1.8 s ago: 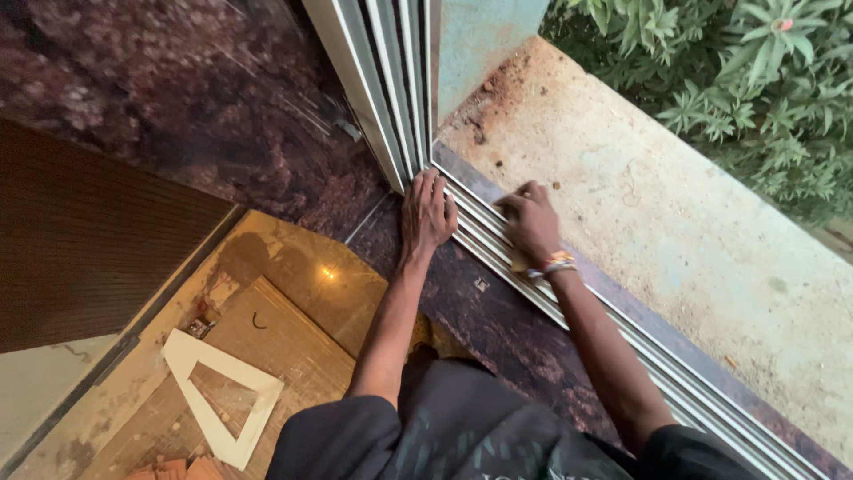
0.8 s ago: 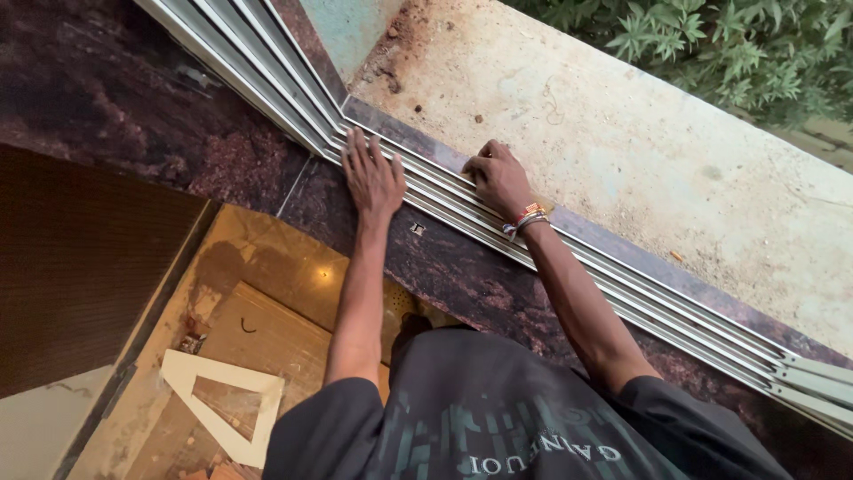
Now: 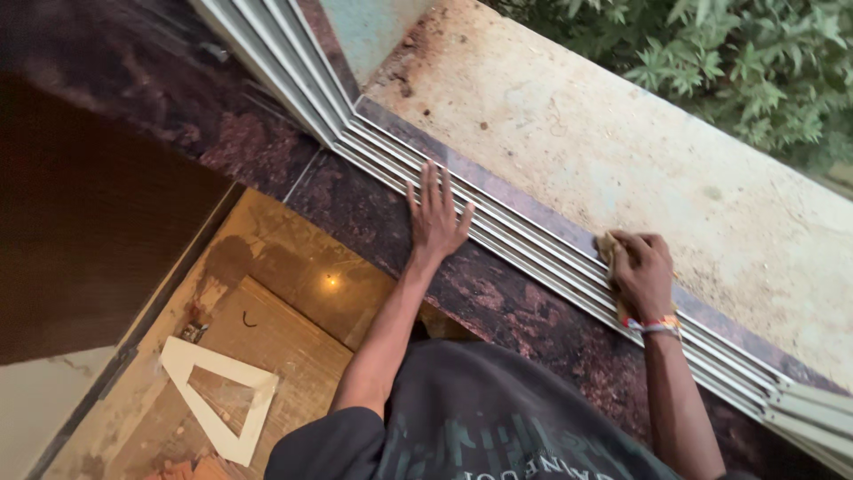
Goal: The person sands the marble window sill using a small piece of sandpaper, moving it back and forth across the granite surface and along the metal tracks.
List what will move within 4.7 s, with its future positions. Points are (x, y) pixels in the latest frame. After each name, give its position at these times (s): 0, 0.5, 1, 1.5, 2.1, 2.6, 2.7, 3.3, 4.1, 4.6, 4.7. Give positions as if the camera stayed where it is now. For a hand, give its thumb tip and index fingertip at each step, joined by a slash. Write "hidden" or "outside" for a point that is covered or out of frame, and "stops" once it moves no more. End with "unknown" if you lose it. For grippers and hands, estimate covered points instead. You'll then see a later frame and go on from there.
olive-yellow rag: (609, 253) (598, 241) (524, 208) (423, 237) (386, 273) (380, 295) (368, 302) (315, 328) (118, 382) (44, 462) outside
left hand: (471, 201)/(441, 168) (496, 247)/(479, 197) (470, 268)/(447, 211) (427, 231)/(417, 209) (401, 281)/(355, 255) (379, 306)/(357, 293) (363, 308)/(342, 302) (305, 333)/(290, 329) (110, 400)/(91, 396) outside outside
right hand: (618, 250)/(615, 234) (604, 248)/(600, 237) (530, 217)/(523, 206) (439, 233)/(427, 212) (388, 303)/(377, 273) (382, 293)/(375, 289) (374, 299)/(365, 296) (324, 342)/(313, 321) (98, 382)/(97, 371) (84, 458)/(90, 448) (49, 479)/(56, 473)

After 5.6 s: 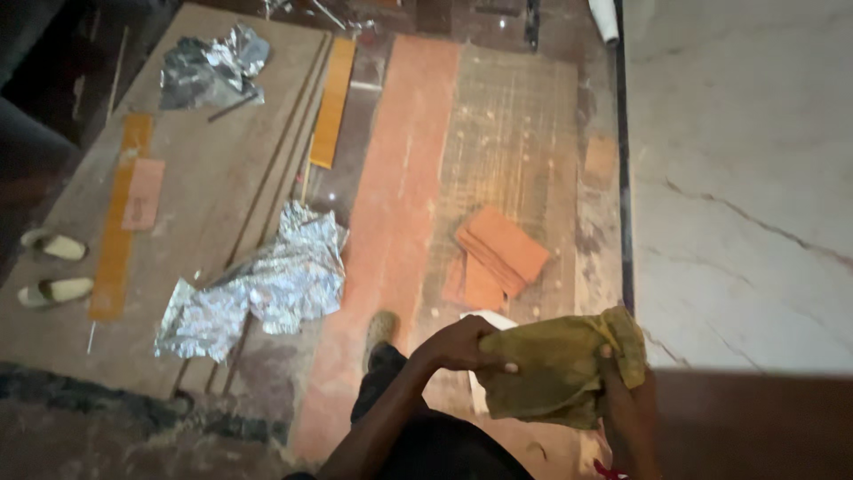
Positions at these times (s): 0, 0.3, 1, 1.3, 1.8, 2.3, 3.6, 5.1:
olive-yellow rag: (560, 368) (484, 226) (427, 19) outside outside outside outside outside
left hand: (514, 365)/(511, 346) (435, 215)/(437, 207) outside/(394, 5) outside outside outside outside outside
right hand: (603, 347)/(597, 342) (524, 223)/(532, 209) (461, 1)/(469, 1) outside outside outside outside outside

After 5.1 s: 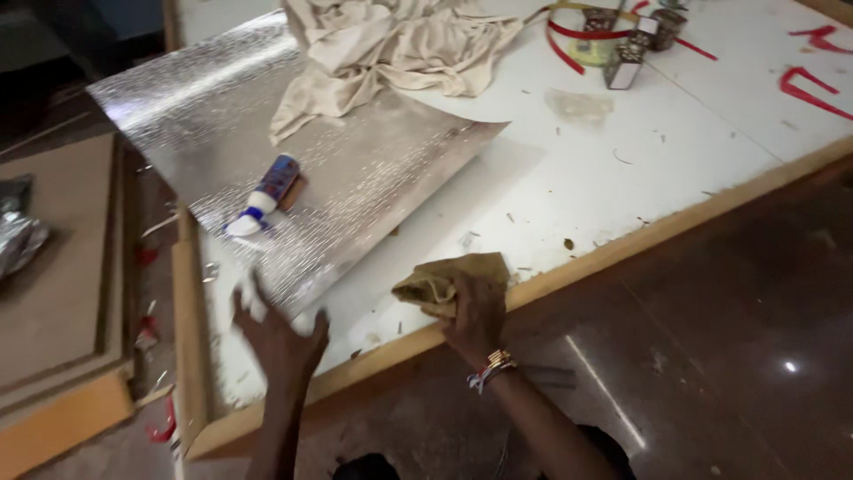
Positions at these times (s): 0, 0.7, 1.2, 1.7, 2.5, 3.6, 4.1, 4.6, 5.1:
olive-yellow rag: (450, 283) (450, 279) (460, 280) (480, 285) (186, 333) (287, 350) (566, 234) (313, 308) (458, 290)
flat silver foil sheet: (293, 160) (306, 129) (338, 213) stops
left hand: (320, 299)/(252, 271) (390, 119)/(380, 128) (229, 360)/(176, 350) (207, 367)/(167, 359) (144, 396)/(137, 370) (191, 363)/(151, 359) (244, 374)/(210, 344) (223, 365)/(186, 345) (216, 361)/(179, 345)
right hand: (439, 308)/(453, 272) (437, 305)/(456, 270) (454, 296)/(477, 262) (522, 288)/(499, 258) (219, 359)/(228, 351) (310, 375)/(303, 370) (547, 251)/(545, 234) (325, 310)/(327, 298) (381, 347)/(368, 325)

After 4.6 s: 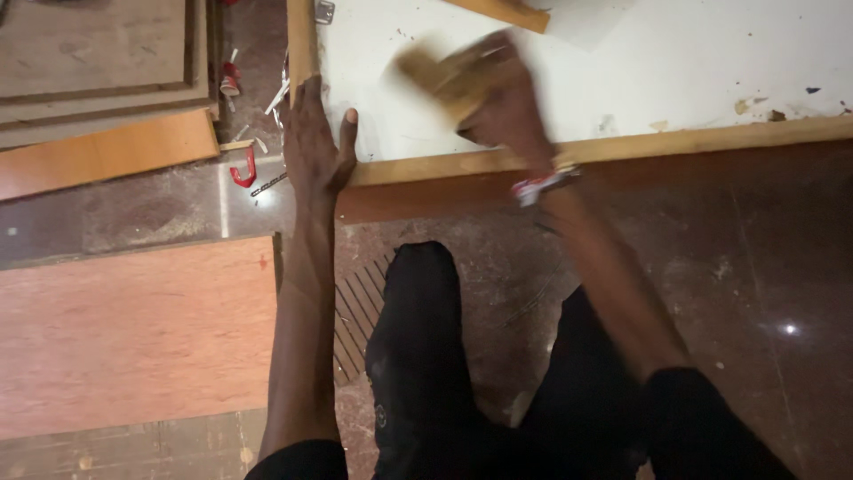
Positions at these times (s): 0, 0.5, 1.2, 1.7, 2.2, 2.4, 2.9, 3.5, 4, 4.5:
olive-yellow rag: (453, 80) (627, 104) (571, 124) (485, 158) (580, 135) (496, 145) (489, 142) (489, 142) (489, 142) (477, 145)
left hand: (353, 112)/(316, 81) (347, 105)/(311, 78) (347, 108)/(315, 83) (345, 111)/(311, 88) (346, 107)/(321, 91) (354, 116)/(332, 99) (349, 113)/(328, 100) (350, 115)/(329, 102) (347, 115)/(327, 103) (329, 109)/(318, 93)
right hand: (460, 89)/(467, 75) (505, 148)/(500, 120) (514, 155)/(508, 125) (470, 199)/(469, 151) (549, 172)/(547, 134) (478, 176)/(481, 127) (530, 237)/(546, 226) (517, 247)/(523, 243) (532, 106)/(586, 58) (429, 171)/(471, 122)

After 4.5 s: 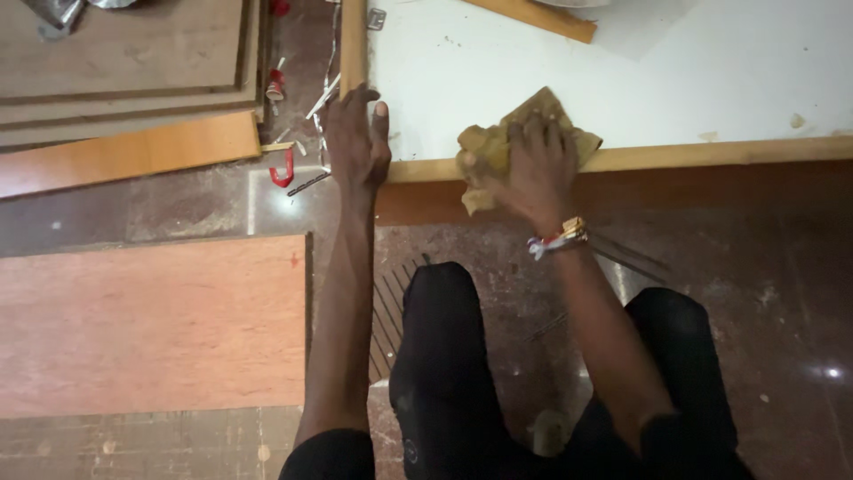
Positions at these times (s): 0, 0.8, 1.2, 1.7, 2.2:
olive-yellow rag: (522, 144) (496, 155) (716, 146) (462, 170) (773, 147)
right hand: (471, 169)/(515, 124) (499, 213)/(479, 161) (601, 191)/(603, 141) (465, 222)/(447, 184) (692, 202)/(757, 135)

